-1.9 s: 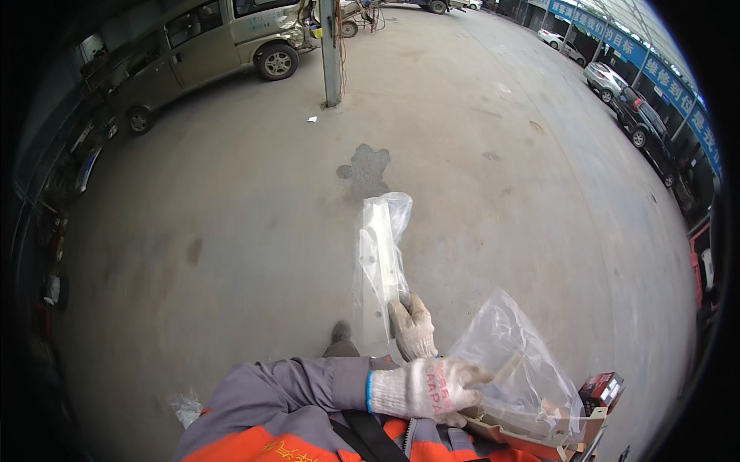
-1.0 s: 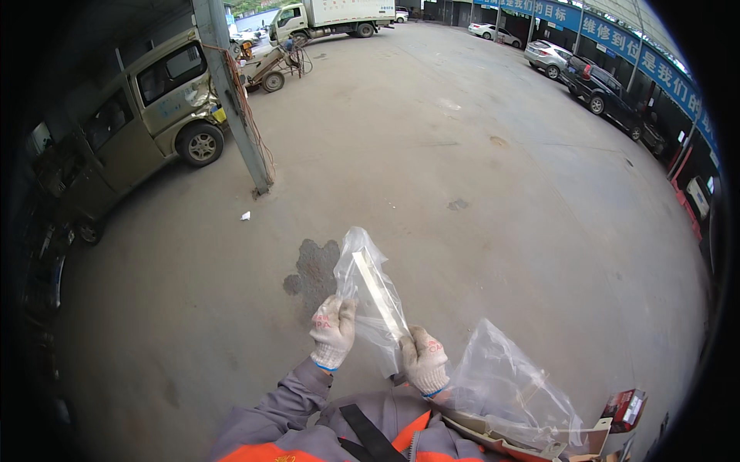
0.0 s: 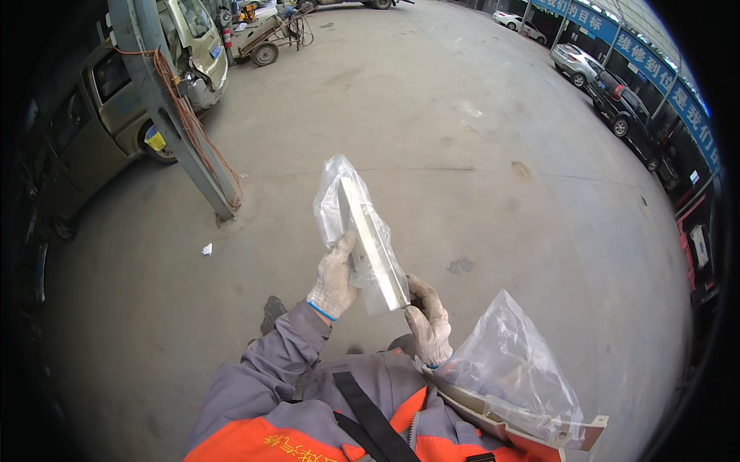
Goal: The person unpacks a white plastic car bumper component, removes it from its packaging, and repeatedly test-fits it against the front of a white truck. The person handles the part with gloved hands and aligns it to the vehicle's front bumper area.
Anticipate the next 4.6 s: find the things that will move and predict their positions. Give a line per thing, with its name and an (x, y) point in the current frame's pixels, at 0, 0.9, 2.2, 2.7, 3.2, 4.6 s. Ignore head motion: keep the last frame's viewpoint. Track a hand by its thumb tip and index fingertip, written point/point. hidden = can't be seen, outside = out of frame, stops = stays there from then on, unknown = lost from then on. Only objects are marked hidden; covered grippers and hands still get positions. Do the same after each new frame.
white bracket with holes: (372, 245) (396, 106) (373, 50) (369, 17) (364, 6) outside
small clear plastic bag: (356, 231) (388, 102) (345, 63) (378, 25) (360, 25) (321, 4)
large clear plastic bag: (512, 367) (501, 150) (427, 34) (411, 19) (401, 7) outside
curved white bumper panel: (509, 409) (509, 168) (429, 37) (410, 21) (402, 8) outside
curved white bumper panel with green marks: (503, 427) (511, 176) (430, 37) (410, 21) (401, 8) outside
left hand: (348, 233)/(364, 229) (387, 99)/(388, 101) (342, 65)/(339, 65) (378, 24)/(381, 23) (353, 19)/(351, 21) (319, 2)/(320, 5)
right hand: (408, 310)/(410, 279) (418, 123)/(424, 126) (393, 35)/(391, 37) (384, 18)/(382, 20) (375, 6)/(375, 9) outside

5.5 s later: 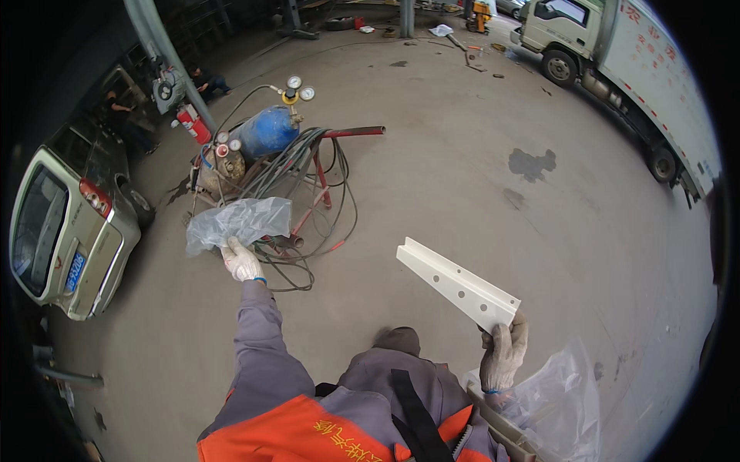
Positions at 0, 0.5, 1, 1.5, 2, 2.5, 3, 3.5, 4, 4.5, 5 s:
white bracket with holes: (460, 285) (482, 177) (474, 139) (439, 127) (404, 111) (397, 112) (393, 114) (395, 113) (414, 102) (467, 78) (491, 71)
small clear plastic bag: (238, 223) (265, 258) (298, 294) (317, 299) (307, 267) (314, 274) (305, 257) (289, 259) (300, 214) (300, 214) hidden
large clear plastic bag: (555, 410) (595, 218) (567, 142) (521, 102) (490, 76) (481, 73) (477, 72) (481, 73) (508, 93) (546, 101) (552, 99)
curved white bumper panel: hidden hidden hidden hidden hidden hidden hidden hidden (512, 107) (539, 113) (536, 92)
curved white bumper panel with green marks: hidden hidden hidden hidden hidden hidden hidden hidden (512, 112) (538, 117) (535, 94)
left hand: (232, 238)/(228, 237) (288, 276)/(276, 277) (306, 279)/(307, 284) (324, 288)/(323, 289) (310, 253)/(314, 259) (319, 254)/(320, 269) (311, 252)/(319, 251) (287, 253)/(294, 253) (331, 125)/(332, 128) (430, 60)/(441, 67) (465, 49)/(476, 60)
right hand: (501, 325)/(505, 309) (527, 186)/(523, 180) (512, 133)/(505, 134) (471, 112)/(464, 110) (438, 94)/(430, 93) (428, 91)/(422, 93) (424, 92)/(418, 93) (426, 93)/(420, 93) (446, 98)/(444, 98) (495, 88)/(491, 87) (513, 84)/(510, 86)

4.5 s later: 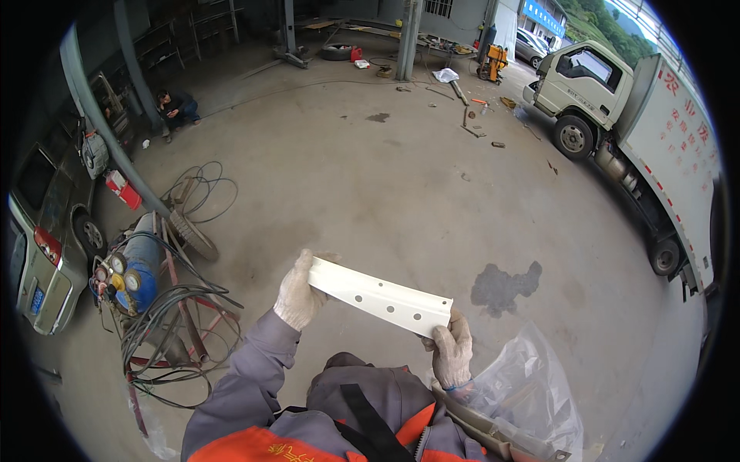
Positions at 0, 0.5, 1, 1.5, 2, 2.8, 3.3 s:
white bracket with holes: (382, 298) (463, 238) (481, 179) (486, 140) (504, 115) (503, 83) (505, 77)
large clear plastic bag: (530, 393) (559, 335) (563, 255) (560, 187) (560, 148) (544, 106) (546, 92)
curved white bumper panel: (491, 427) (533, 327) (549, 251) (552, 201) hidden hidden (549, 93)
curved white bumper panel with green marks: (480, 439) (526, 338) (544, 257) (548, 204) hidden hidden (547, 93)
left hand: (304, 249)/(334, 258) (420, 182)/(441, 205) (457, 123)/(472, 152) (468, 106)/(469, 117) (488, 89)/(487, 96) (490, 69)/(490, 70) (488, 69)/(487, 68)
right hand: (438, 328)/(438, 308) (501, 268)/(494, 263) (518, 206)/(497, 214) (516, 157)/(503, 163) (530, 130)/(519, 136) (516, 103)/(518, 97) (518, 89)/(517, 81)

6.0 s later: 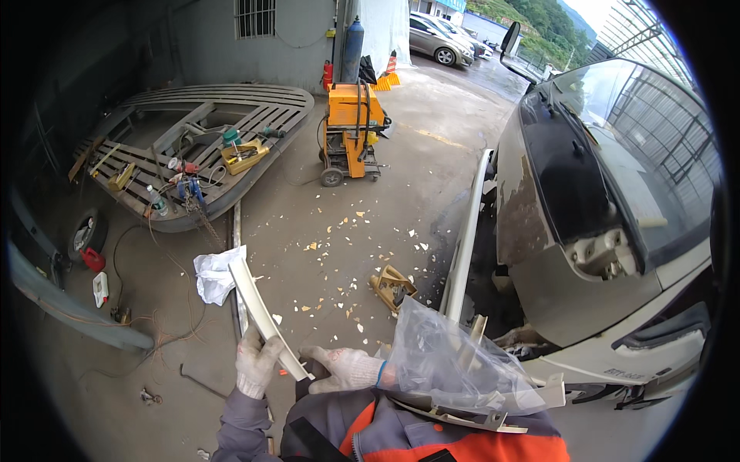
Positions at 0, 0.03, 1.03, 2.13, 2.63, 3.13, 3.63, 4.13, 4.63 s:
white bracket with holes: (265, 320) (264, 310) (368, 128) (327, 75) (281, 72) (275, 73) (259, 81) (226, 100) (230, 121)
large clear plastic bag: (457, 360) (455, 353) (398, 196) hidden hidden hidden (276, 85) (247, 99) (255, 105)
curved white bumper panel: (474, 390) (473, 382) (440, 216) hidden hidden hidden (275, 87) (252, 86) (253, 105)
curved white bumper panel with green marks: (462, 416) (461, 404) (391, 187) hidden hidden hidden (269, 75) (251, 79) (257, 98)
left hand: (281, 342)/(278, 330) (275, 328)/(274, 318) (338, 128)/(359, 140) (314, 84)/(323, 80) (281, 79)/(277, 79) (275, 77)/(271, 78) (262, 86)/(257, 86) (225, 98)/(227, 101) (227, 118)/(227, 123)
right hand: (315, 389)/(311, 357) (314, 377)/(310, 344) (306, 168)/(305, 168) unknown

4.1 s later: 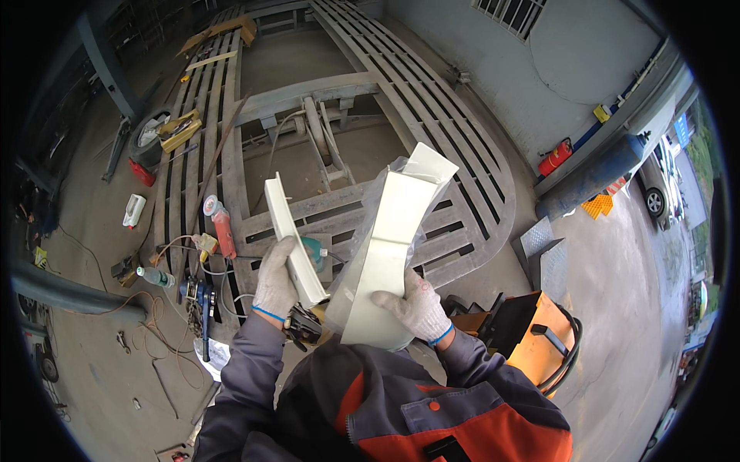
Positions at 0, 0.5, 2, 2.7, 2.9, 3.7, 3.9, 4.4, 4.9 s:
white bracket with holes: (294, 243) (283, 292) (329, 316) (332, 323) (331, 323) (320, 324) (284, 294) (238, 292) (264, 326)
large clear plastic bag: (372, 237) (420, 188) (414, 215) (420, 232) (420, 232) (406, 234) (388, 248) (355, 298) (362, 322)
curved white bumper panel: (414, 202) (415, 184) (411, 221) (417, 235) (417, 235) (401, 232) (383, 251) (350, 301) (358, 324)
curved white bumper panel with green marks: (384, 266) (418, 212) (418, 229) (440, 181) (440, 187) stops
left hand: (288, 239)/(298, 243) (277, 288)/(281, 284) (329, 307)/(325, 313) (334, 317)/(330, 323) (334, 318)/(327, 324) (317, 320)/(322, 324) (280, 291)/(289, 298) (234, 290)/(238, 286) (267, 332)/(261, 320)
right hand: (373, 294)/(386, 272) (409, 210)/(415, 199) (423, 224)/(431, 223) (453, 174)/(452, 171) (455, 191)/(453, 183) (424, 232)/(429, 235) (417, 239)/(428, 238) (385, 268)/(387, 263) (377, 282)/(381, 278)

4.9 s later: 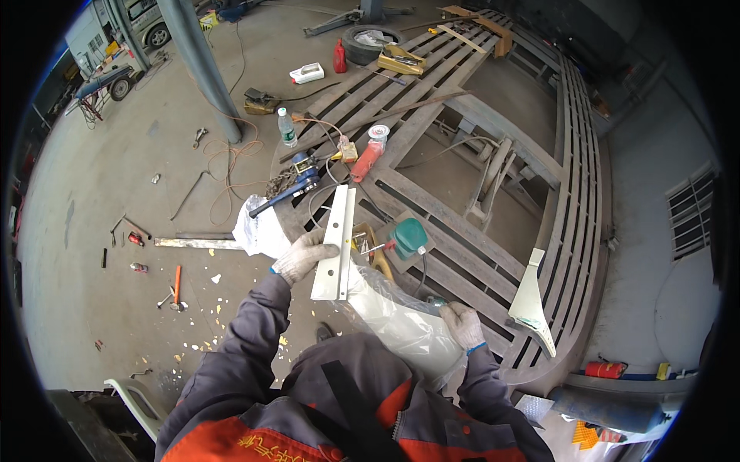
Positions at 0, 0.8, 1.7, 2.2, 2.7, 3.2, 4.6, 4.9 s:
white bracket with holes: (336, 244) (310, 239) (219, 210) (234, 209) (248, 269) (155, 340) outside outside
large clear plastic bag: (402, 323) (384, 319) (482, 323) (508, 275) (494, 282) (494, 282) hidden hidden
curved white bumper panel: (395, 321) (378, 315) (305, 279) (312, 297) (329, 359) (254, 368) (148, 367) (145, 363)
left hand: (335, 250)/(339, 238) (302, 237)/(309, 233) (206, 203)/(213, 203) (221, 206)/(227, 197) (234, 273)/(238, 257) (138, 345)/(146, 330) outside outside
right hand: (441, 310)/(444, 310) (438, 331)/(439, 330) (564, 341)/(550, 341) (532, 348)/(532, 356) (321, 349)/(314, 335) (267, 369)/(265, 363) (152, 369)/(149, 378) (147, 365)/(145, 372)

